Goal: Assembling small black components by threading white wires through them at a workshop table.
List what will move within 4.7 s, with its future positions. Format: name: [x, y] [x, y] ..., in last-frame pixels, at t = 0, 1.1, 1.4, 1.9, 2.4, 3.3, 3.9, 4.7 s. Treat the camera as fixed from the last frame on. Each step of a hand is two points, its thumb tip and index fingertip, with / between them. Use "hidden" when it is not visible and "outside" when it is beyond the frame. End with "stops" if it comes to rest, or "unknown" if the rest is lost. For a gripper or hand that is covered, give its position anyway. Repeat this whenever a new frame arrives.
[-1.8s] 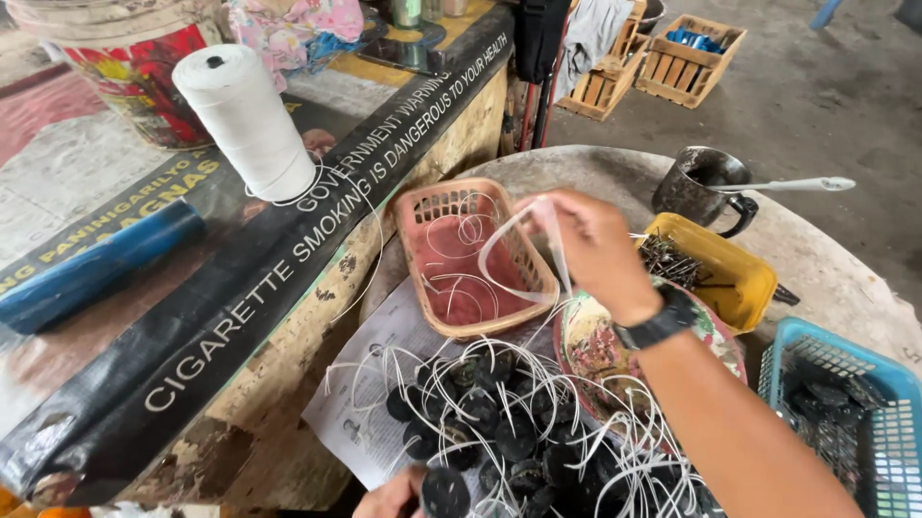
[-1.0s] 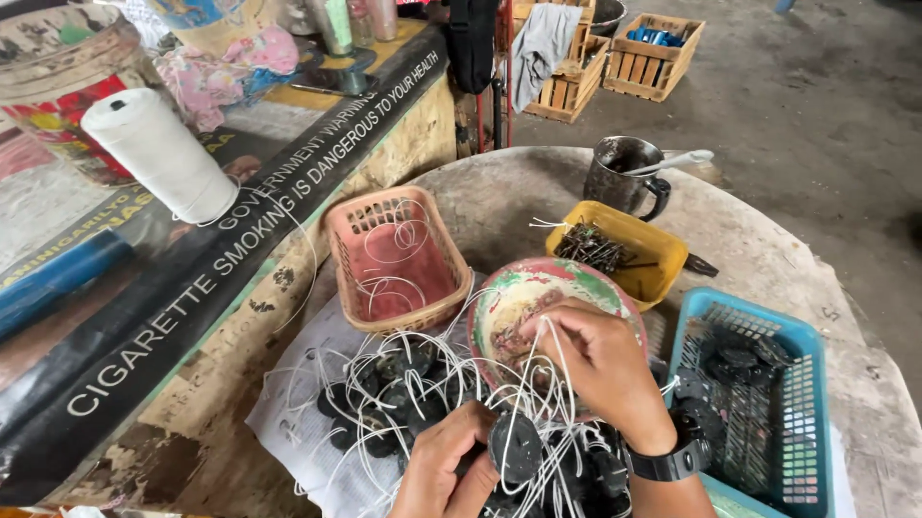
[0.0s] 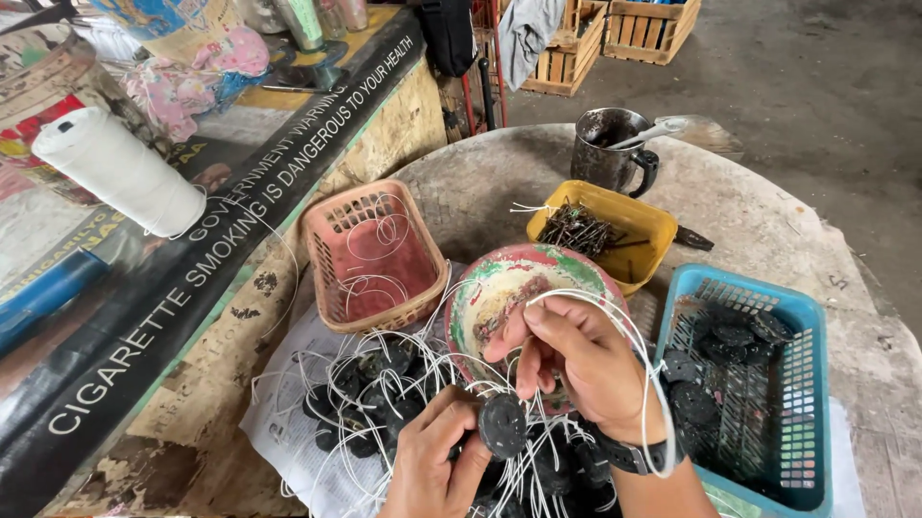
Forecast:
black round disc: [503, 424] [506, 477] [477, 432] [510, 378] [626, 274] [686, 260] [687, 256] [650, 263]
knotted white string loop: [619, 328] [547, 357] [567, 335] [609, 346] [661, 285] [721, 264] [721, 257] [702, 250]
left hand: [491, 427]/[479, 443] [509, 479]/[494, 479] [476, 437]/[471, 456] [501, 388]/[514, 406] [607, 296]/[607, 305] [518, 353]/[542, 368] [507, 334]/[544, 326] [618, 290]/[627, 286]
right hand: [530, 307]/[505, 349] [563, 291]/[559, 308] [634, 264]/[617, 283] [707, 262]/[702, 262] [646, 295]/[642, 261] [711, 266]/[685, 246] [708, 261]/[686, 246] [674, 260]/[666, 235]

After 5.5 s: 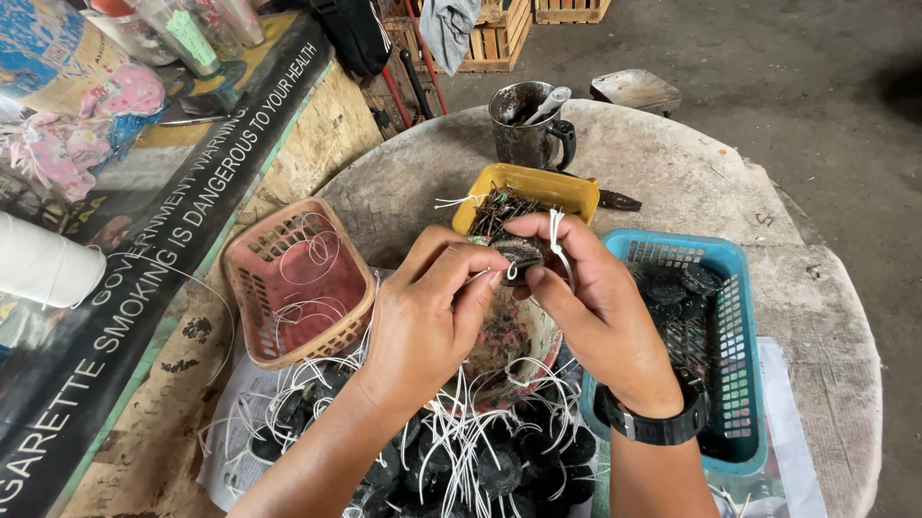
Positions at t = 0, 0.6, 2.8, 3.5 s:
black round disc: [516, 256] [508, 266] [615, 282] hidden
small metal nail: [486, 272] [459, 266] hidden hidden
left hand: [491, 269]/[500, 262] [489, 271]/[487, 282] [334, 501]/[334, 503] [365, 456]/[359, 458]
right hand: [534, 270]/[510, 229] [521, 275]/[502, 244] [601, 309]/[594, 267] [406, 476]/[371, 400]

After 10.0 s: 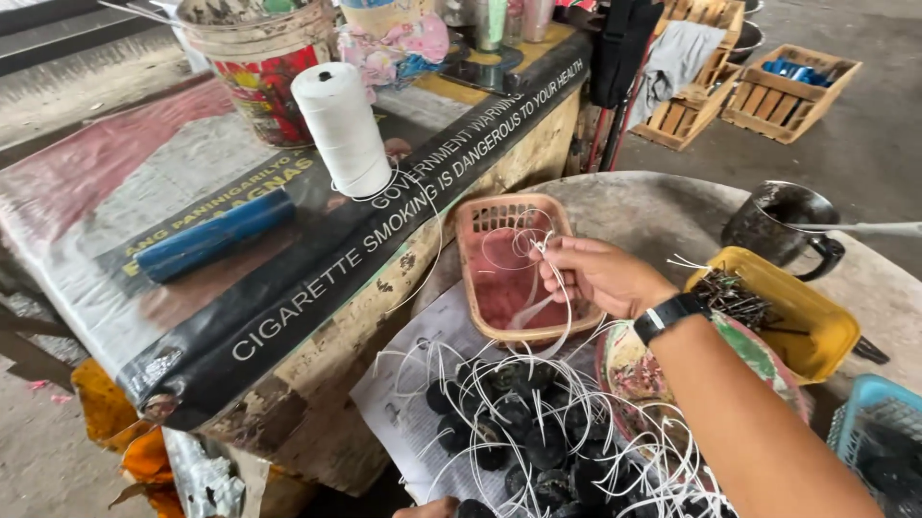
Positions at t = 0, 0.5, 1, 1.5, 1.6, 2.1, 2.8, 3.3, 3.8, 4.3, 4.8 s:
black round disc: hidden hidden [503, 503] [606, 448] [623, 451] [695, 472] [736, 474] [761, 487] [728, 491] [713, 450] outside
knotted white string loop: [550, 281] [546, 251] [579, 241] [722, 364] [738, 368] [770, 395] [825, 424] [823, 430] [815, 434] [832, 423] outside
right hand: [542, 259]/[541, 258] [551, 227]/[541, 213] [623, 204]/[613, 189] [760, 343]/[730, 326] [770, 351]/[741, 335] [811, 367]/[787, 351] [874, 401]/[834, 380] [881, 401]/[830, 374] [876, 362]/[854, 345] outside outside

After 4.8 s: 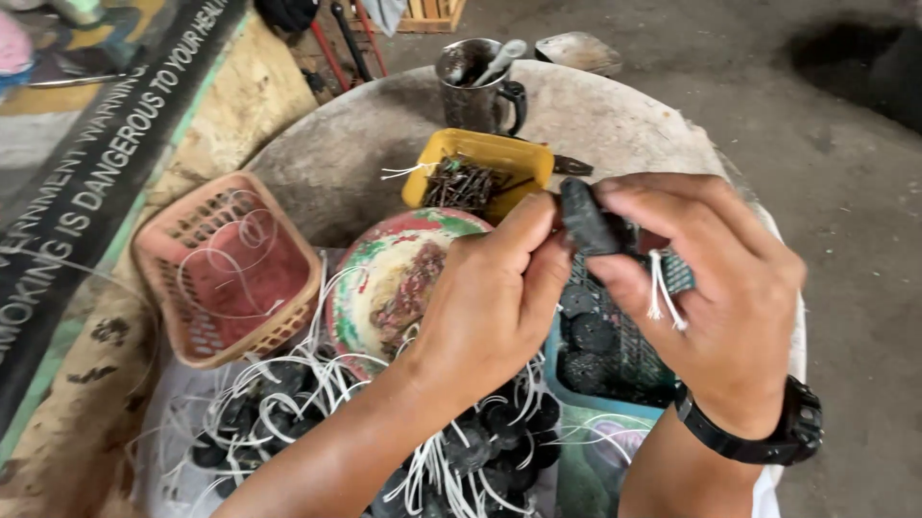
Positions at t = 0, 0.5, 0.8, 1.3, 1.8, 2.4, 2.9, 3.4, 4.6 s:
black round disc: [583, 217] [675, 184] [670, 179] [639, 191] [632, 192] [570, 207] [529, 219] [520, 225] [506, 332]
knotted white string loop: [660, 288] [720, 226] [710, 222] [676, 229] [675, 226] [620, 218] [580, 246] [565, 255] [557, 239]
small metal nail: hidden hidden hidden hidden hidden [410, 232] [428, 221] [436, 218] [506, 325]
left hand: [564, 244]/[558, 241] [541, 293]/[557, 285] [431, 286]/[439, 288] [438, 344]/[457, 334] [428, 291]/[431, 291] [441, 228]/[420, 235] [477, 214]/[475, 221] [493, 219]/[465, 222] [485, 329]/[461, 345]
right hand: [597, 263]/[611, 197] [693, 180]/[671, 158] [684, 175]/[665, 152] [644, 187]/[631, 162] [646, 187]/[626, 164] [590, 196]/[569, 170] [555, 229]/[519, 187] [538, 244]/[510, 181] [552, 180]/[509, 163]

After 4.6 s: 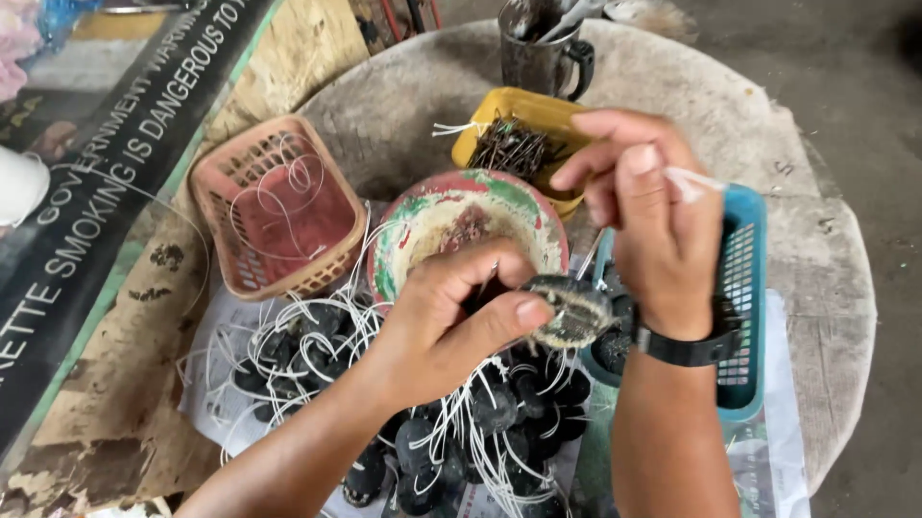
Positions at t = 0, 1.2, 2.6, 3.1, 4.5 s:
black round disc: [563, 311] [661, 248] hidden hidden hidden
black round disc: hidden hidden [429, 263] [418, 264] [231, 433]
left hand: [544, 305]/[510, 318] [374, 481]/[353, 445] [387, 307]/[401, 323] [403, 288]/[426, 309] [225, 444]/[257, 486]
right hand: [636, 149]/[586, 126] [677, 231]/[671, 204] [481, 277]/[484, 260] [441, 284]/[448, 271] [490, 326]/[470, 313]

